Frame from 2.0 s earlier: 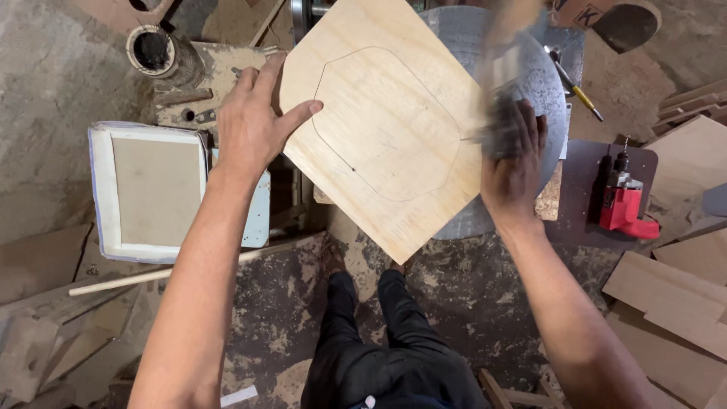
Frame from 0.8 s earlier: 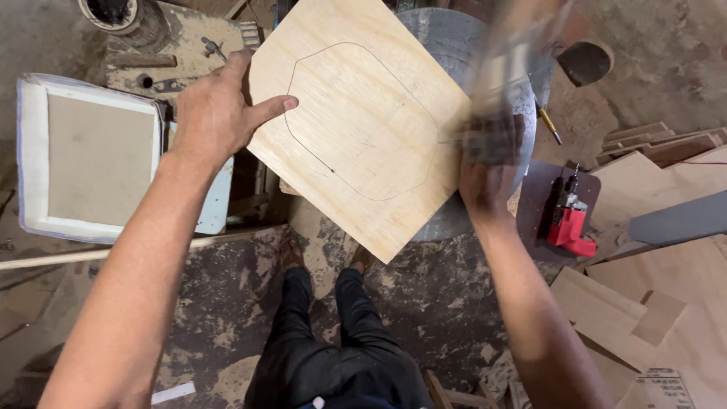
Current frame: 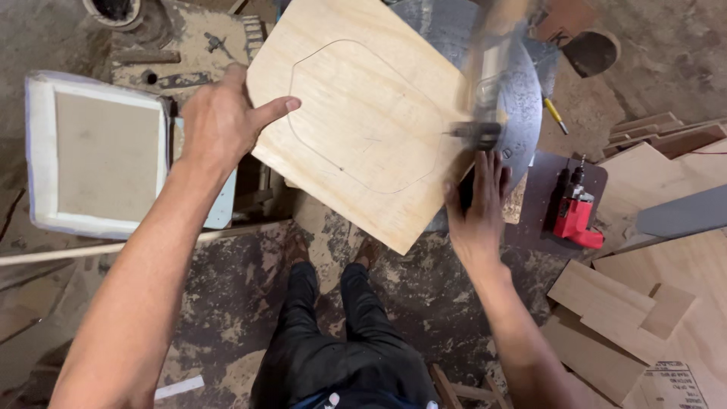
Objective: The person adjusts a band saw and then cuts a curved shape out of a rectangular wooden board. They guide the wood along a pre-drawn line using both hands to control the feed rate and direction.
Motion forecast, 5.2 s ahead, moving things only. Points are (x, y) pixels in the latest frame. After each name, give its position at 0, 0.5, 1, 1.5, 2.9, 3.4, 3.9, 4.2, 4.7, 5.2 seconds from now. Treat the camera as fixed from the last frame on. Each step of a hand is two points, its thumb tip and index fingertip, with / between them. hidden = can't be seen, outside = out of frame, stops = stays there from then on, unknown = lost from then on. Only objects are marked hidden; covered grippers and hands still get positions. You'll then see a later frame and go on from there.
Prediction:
rectangular plywood board: (365, 116) (365, 112) (364, 112) (364, 109) (368, 103) (367, 99) (362, 116) (361, 125) (360, 151) (356, 154)
left hand: (299, 108)/(250, 84) (298, 106)/(251, 85) (297, 106)/(250, 95) (297, 100)/(251, 91) (299, 95)/(249, 82) (298, 93)/(254, 86) (275, 118)/(272, 114) (276, 142)/(279, 136) (286, 200)/(285, 190) (285, 203)/(287, 190)
right hand: (447, 182)/(482, 150) (445, 182)/(480, 146) (445, 182)/(477, 144) (447, 180)/(476, 141) (451, 168)/(469, 146) (457, 167)/(469, 143) (462, 152)/(480, 124) (448, 180)/(469, 151) (463, 171)/(468, 150) (459, 170)/(467, 143)

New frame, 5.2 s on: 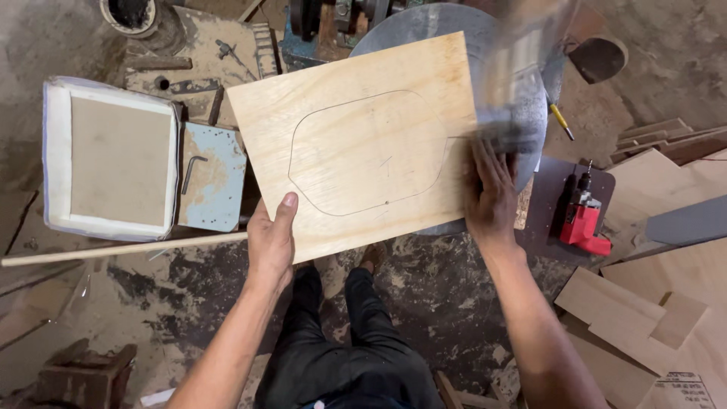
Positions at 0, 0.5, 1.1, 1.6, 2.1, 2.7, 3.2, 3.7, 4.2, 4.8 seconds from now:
rectangular plywood board: (363, 149) (363, 143) (363, 138) (365, 132) (366, 133) (363, 127) (366, 127) (368, 126) (372, 134) (373, 133)
left hand: (293, 197)/(294, 185) (293, 193)/(296, 181) (294, 184)/(294, 172) (292, 179)/(293, 168) (293, 178)/(295, 168) (291, 173)/(293, 163) (298, 182)/(297, 172) (302, 185)/(300, 174) (289, 110)/(263, 86) (307, 101)/(272, 85)
right hand: (468, 166)/(476, 139) (467, 157)/(472, 134) (470, 153)/(474, 139) (472, 148)/(476, 121) (472, 151)/(478, 121) (476, 147)/(481, 116) (468, 150)/(485, 122) (474, 140)/(487, 113) (474, 141)/(489, 108) (483, 121)/(484, 94)

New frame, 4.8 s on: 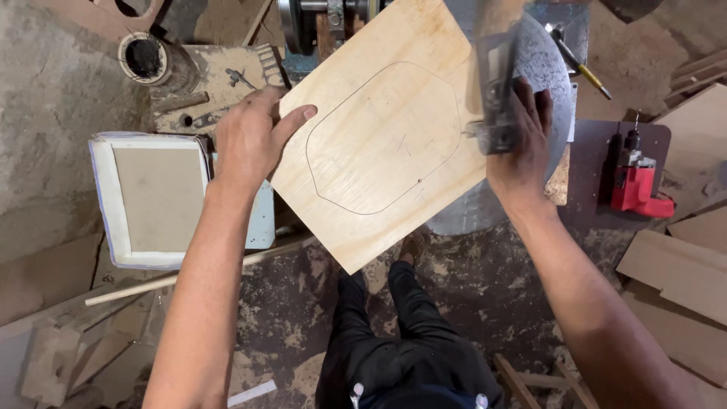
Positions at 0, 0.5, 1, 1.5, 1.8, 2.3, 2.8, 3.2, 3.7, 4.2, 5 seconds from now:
rectangular plywood board: (384, 134) (384, 138) (386, 137) (387, 137) (386, 144) (390, 145) (394, 148) (393, 147) (391, 144) (395, 149) (397, 149)
left hand: (315, 113)/(280, 102) (314, 126)/(287, 129) (316, 125)/(288, 136) (314, 130)/(288, 135) (316, 145)/(294, 151) (316, 150)/(302, 155) (316, 163)/(310, 173) (315, 163)/(308, 179) (314, 167)/(309, 177) (324, 177)/(319, 188) (327, 186)/(326, 190)
right hand: (498, 105)/(495, 77) (498, 96)/(500, 56) (476, 138)/(493, 103) (477, 129)/(490, 93) (476, 126)/(493, 87) (478, 125)/(488, 89) (478, 114)/(488, 95) (472, 147)/(499, 114) (471, 137)/(487, 103) (474, 134)/(478, 106) (477, 125)/(486, 91)

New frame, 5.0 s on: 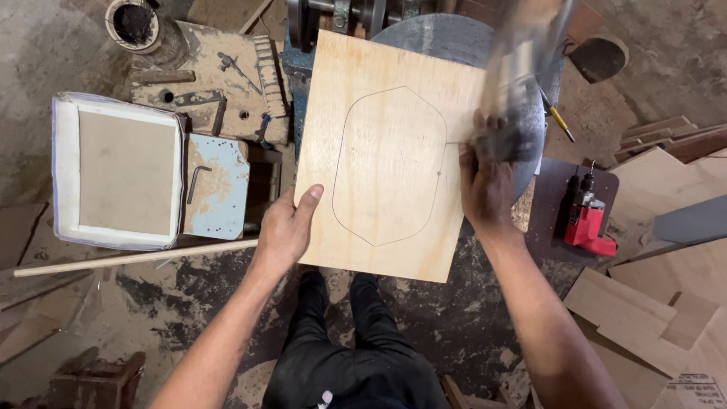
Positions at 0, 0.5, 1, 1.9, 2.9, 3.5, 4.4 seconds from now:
rectangular plywood board: (389, 160) (387, 159) (386, 157) (390, 152) (393, 145) (394, 144) (365, 160)
left hand: (316, 187)/(312, 192) (316, 185)/(310, 186) (316, 183)/(308, 186) (317, 178)/(307, 180) (319, 175)/(312, 178) (322, 178)/(319, 180) (308, 201)/(304, 187)
right hand: (465, 148)/(476, 117) (465, 145)/(468, 125) (464, 145)/(472, 122) (466, 141)/(492, 106) (474, 133)/(482, 111) (476, 138)/(486, 103) (509, 128)/(497, 116)

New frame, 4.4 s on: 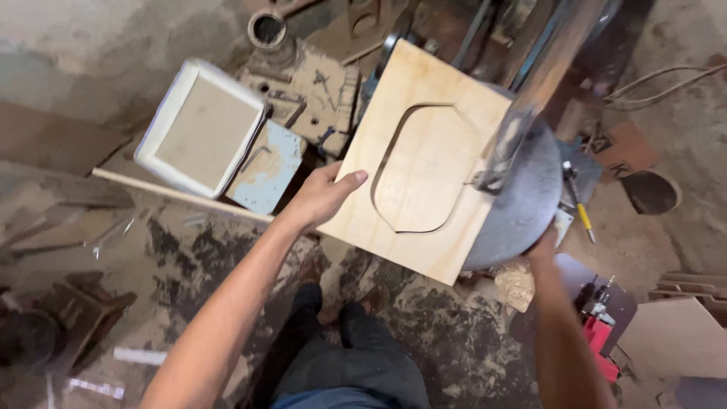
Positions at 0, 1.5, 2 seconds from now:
rounded plywood cutout: (423, 169) (410, 149) (428, 151)
left hand: (363, 172)/(360, 169) (365, 113)/(375, 106) (465, 195)/(470, 182)
right hand: (538, 209)/(530, 198) (381, 272)/(375, 265) (545, 110)/(550, 96)

